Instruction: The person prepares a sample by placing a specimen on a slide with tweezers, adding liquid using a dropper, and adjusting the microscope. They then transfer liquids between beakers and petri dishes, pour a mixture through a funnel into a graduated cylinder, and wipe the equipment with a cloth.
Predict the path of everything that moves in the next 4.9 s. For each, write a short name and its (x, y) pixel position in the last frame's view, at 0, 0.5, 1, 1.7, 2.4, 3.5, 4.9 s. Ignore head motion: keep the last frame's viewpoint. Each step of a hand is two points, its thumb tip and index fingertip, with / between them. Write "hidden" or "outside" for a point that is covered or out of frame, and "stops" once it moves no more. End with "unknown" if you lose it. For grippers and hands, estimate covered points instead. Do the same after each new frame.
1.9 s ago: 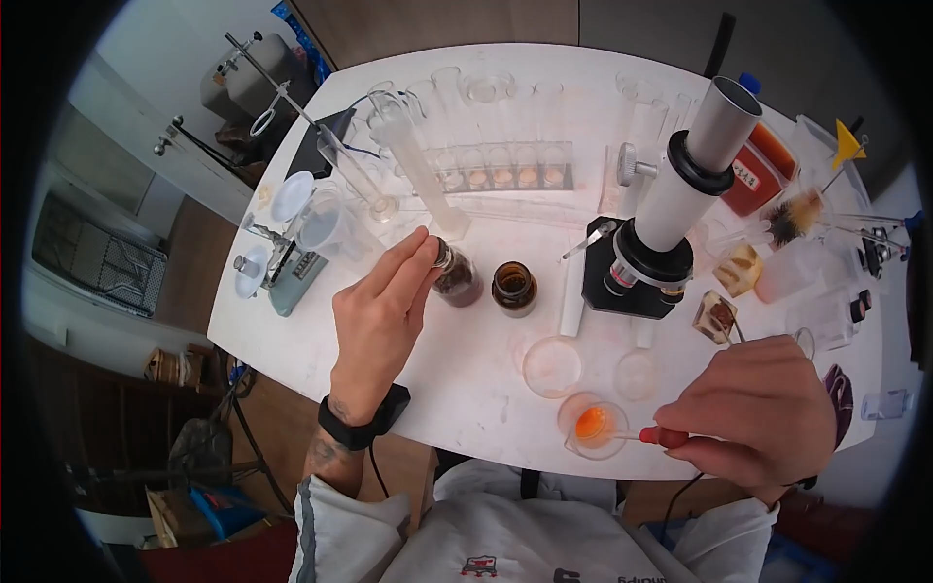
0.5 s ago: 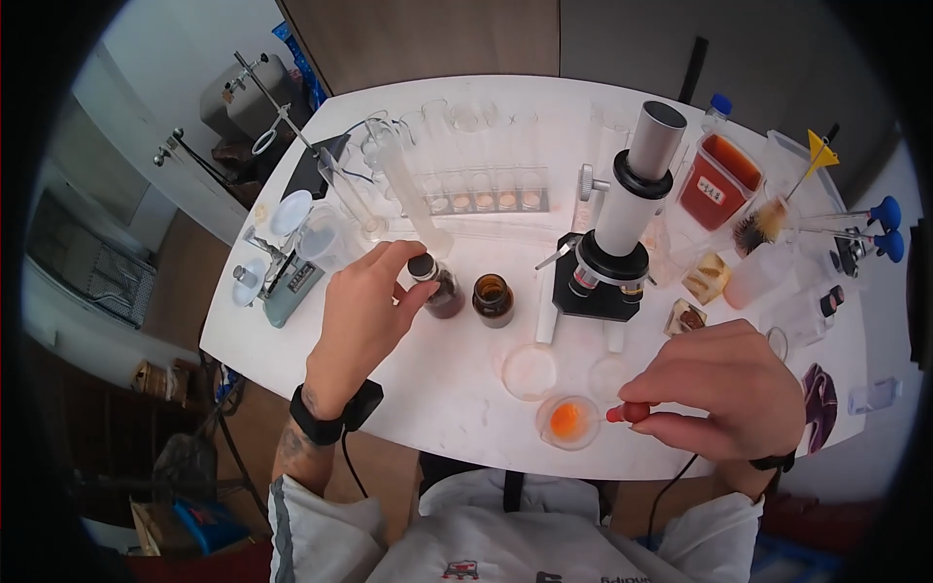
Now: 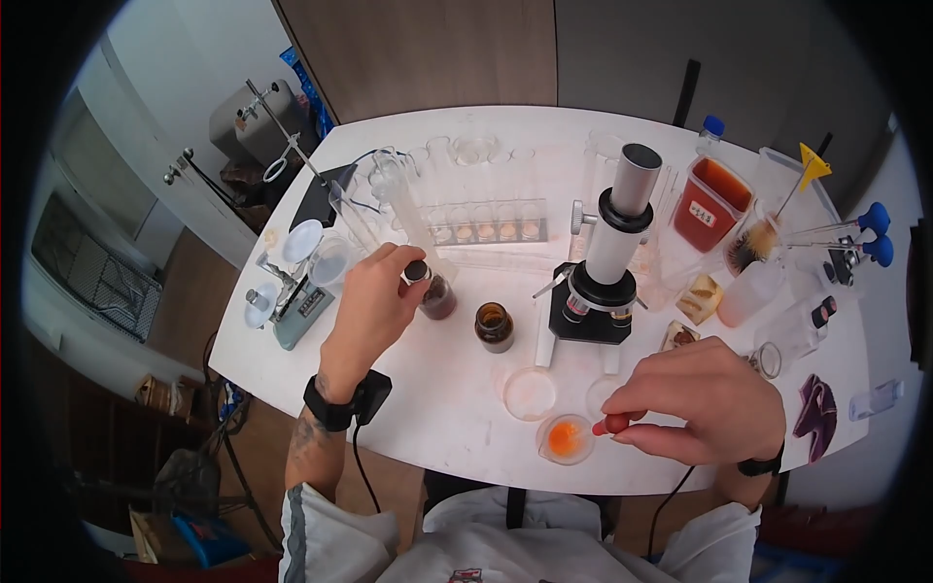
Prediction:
glass dropper with red bulb: (601, 427) (601, 421) (596, 421) (534, 319) (494, 318) (481, 316) (481, 316)
left hand: (422, 285)/(421, 260) (430, 291)/(420, 262) (420, 321)/(414, 306) (426, 339)/(415, 345) (426, 356)/(417, 356) (444, 363)/(436, 361) (442, 366)/(435, 364)
right hand: (627, 436)/(618, 417) (624, 428)/(625, 415) (614, 429)/(615, 416) (559, 341)/(554, 314) (503, 328)/(506, 319) (567, 483)/(567, 407) (571, 476)/(573, 434)

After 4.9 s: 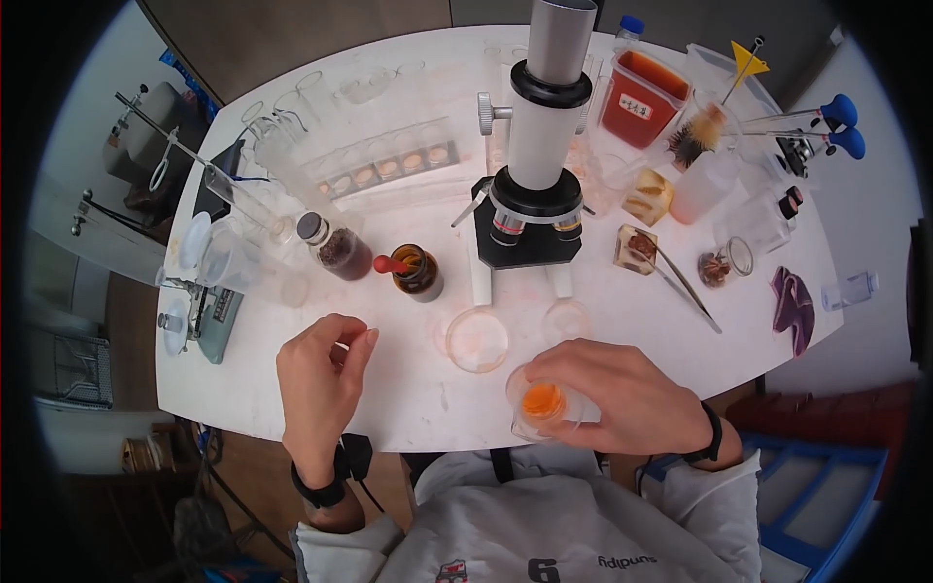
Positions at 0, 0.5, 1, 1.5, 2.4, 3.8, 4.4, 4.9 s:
glass dropper with red bulb: (395, 265) (395, 265) (395, 265) (395, 265) (395, 265) (460, 417) (442, 406) (444, 406)
small glass beaker of orange liquid: (547, 402) (550, 403) (627, 369) (550, 391) (454, 404) stops
left hand: (367, 336)/(359, 336) (370, 338)/(360, 337) (365, 338)/(356, 335) (455, 411)/(438, 387) (461, 437)/(429, 380) (446, 429)/(426, 377) stops
right hand: (552, 431)/(541, 384) (554, 433)/(541, 383) (613, 407)/(627, 344) (534, 430)/(555, 362) (484, 386)/(462, 326) (460, 433)/(444, 387) (447, 427)/(428, 399) (449, 427)/(427, 400)

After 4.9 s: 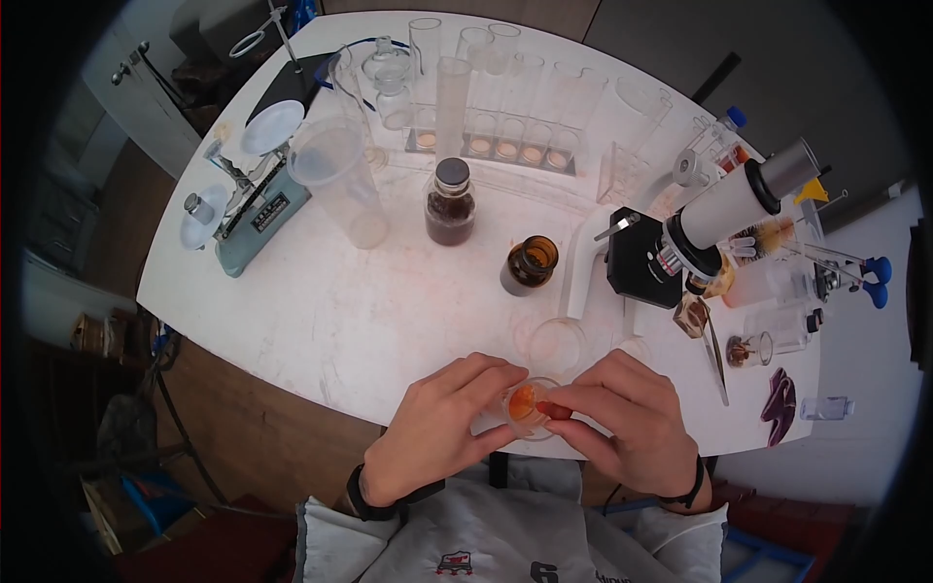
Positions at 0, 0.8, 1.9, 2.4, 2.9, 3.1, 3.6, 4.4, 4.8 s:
glass dropper with red bulb: (544, 408) (654, 385) (612, 362) (574, 430) (547, 409) (545, 410) (552, 411) (709, 396) (699, 374)
right hand: (549, 430)/(550, 400) (669, 401)/(688, 370) (622, 374)/(633, 354) (585, 457)/(602, 418) (546, 429)/(562, 407) (546, 427)/(566, 411) (558, 434)/(566, 403) (727, 414)/(735, 377) (714, 378)/(719, 364)

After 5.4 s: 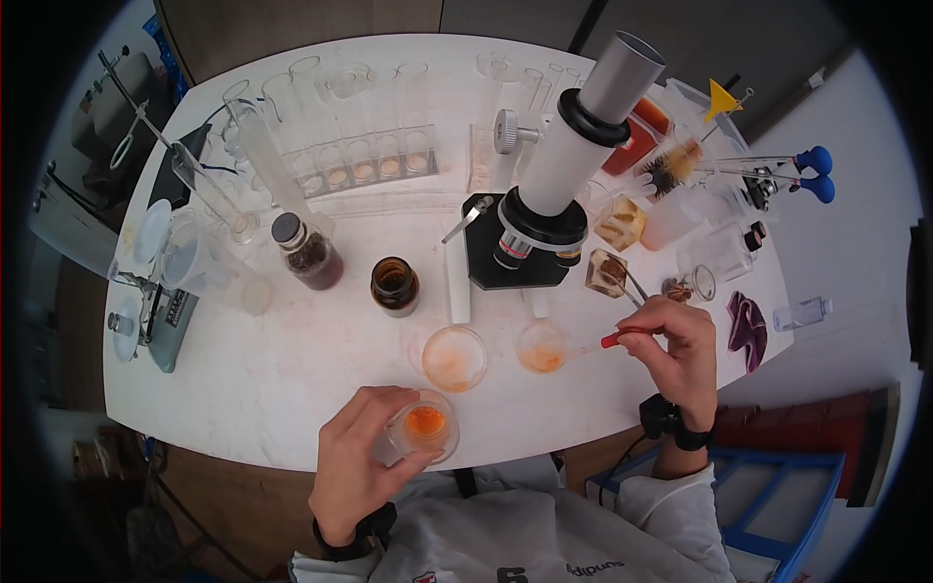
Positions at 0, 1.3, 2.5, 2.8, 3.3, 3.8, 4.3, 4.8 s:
glass dropper with red bulb: (604, 343) (600, 351) (448, 430) (445, 429) (297, 327) (267, 300) (288, 313) (263, 316)
small glass beaker of orange liquid: (423, 426) (423, 430) (421, 430) (416, 431) (300, 360) (296, 333) (322, 345) (322, 345)
left hand: (436, 448)/(416, 398) (437, 453)/(413, 399) (438, 449)/(416, 399) (431, 447)/(407, 400) (320, 381)/(293, 332) (298, 353)/(267, 317) (266, 336)/(242, 303) (247, 294)/(237, 285)
right hand: (619, 337)/(621, 331) (612, 358)/(618, 337) (459, 448)/(419, 405) (483, 457)/(455, 377) (567, 412)/(562, 351) (602, 369)/(611, 355) (602, 363)/(615, 350) (615, 374)/(624, 357)

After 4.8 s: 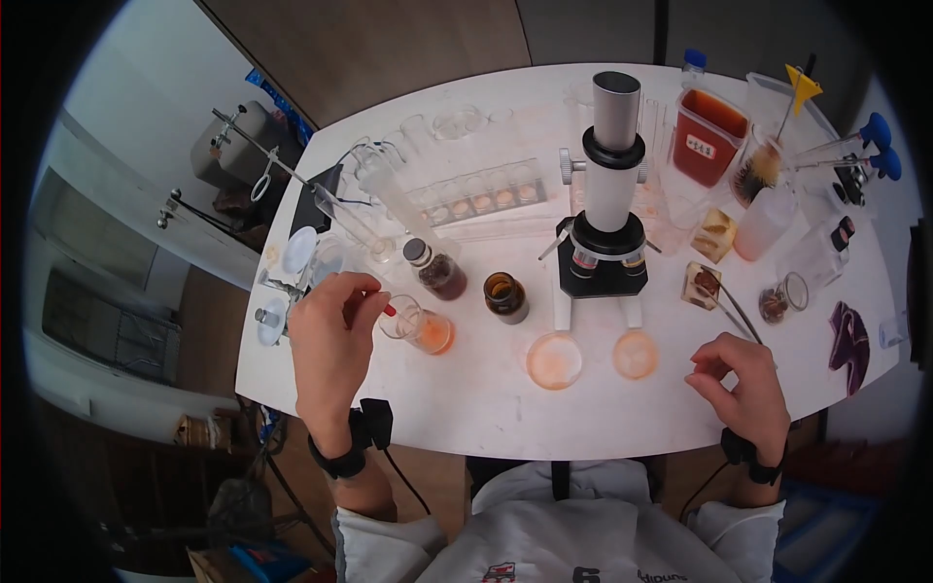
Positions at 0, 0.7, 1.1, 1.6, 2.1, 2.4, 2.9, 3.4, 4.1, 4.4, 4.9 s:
glass dropper with red bulb: (392, 312) (380, 315) (424, 275) (470, 265) (498, 282) (490, 276) (490, 267) (487, 240) stops
open amber glass bottle: (506, 297) (506, 297) (506, 297) (506, 297) (506, 297) (506, 297) (508, 293) (500, 267) stops
left hand: (381, 296)/(373, 289) (363, 301)/(352, 293) (395, 265)/(378, 252) (452, 253)/(438, 241) (500, 283)/(486, 268) (514, 302)/(473, 248) (510, 294)/(485, 281) (507, 303)/(468, 261) (545, 395)/(554, 291) (550, 391)/(557, 290) (540, 400)/(546, 298)
right hand: (691, 381)/(701, 365) (691, 395)/(701, 374) (691, 400)/(701, 378) (696, 407)/(707, 383) (698, 404)/(709, 379) (700, 396)/(709, 374) (695, 392)/(706, 372) (689, 385)/(700, 358) (648, 378)/(648, 312) (644, 378)/(643, 313) (684, 348)/(696, 303)

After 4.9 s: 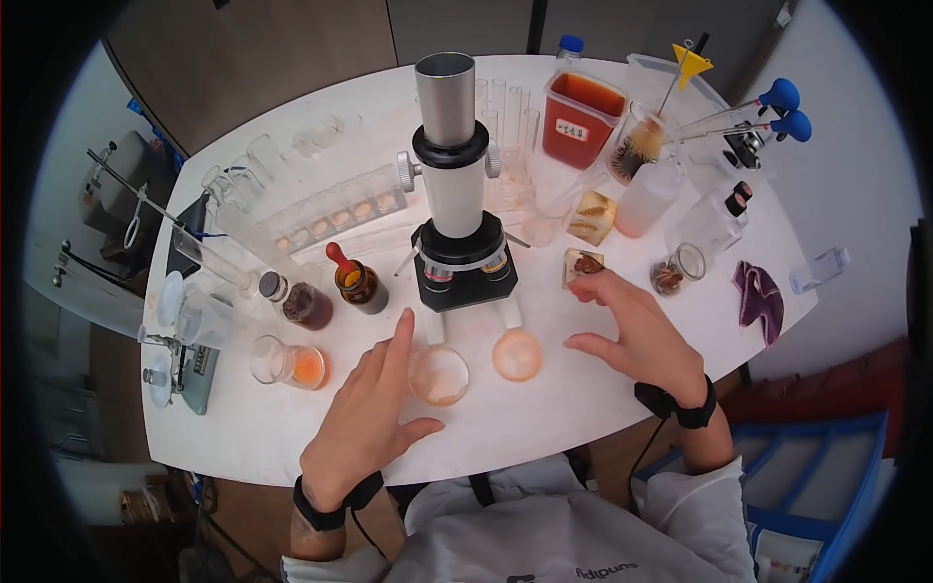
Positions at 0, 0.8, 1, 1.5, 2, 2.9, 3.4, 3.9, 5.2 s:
glass dropper with red bulb: (343, 262) (343, 262) (343, 262) (343, 262) (341, 258) (295, 286) (410, 390) (413, 388) (402, 354)
left hand: (429, 421)/(409, 316) (337, 406)/(328, 413) (335, 394)/(329, 400) (322, 380)/(323, 368) (329, 266)/(331, 245) (269, 298)/(262, 278) (398, 395)/(386, 383) (407, 391)/(398, 386) (384, 361)/(378, 347)
right hand: (572, 342)/(578, 294) (621, 289)/(632, 297) (628, 280)/(636, 290) (570, 342)/(597, 345) (562, 357)/(560, 352) (565, 358)/(570, 349) (564, 356)/(573, 344) stops

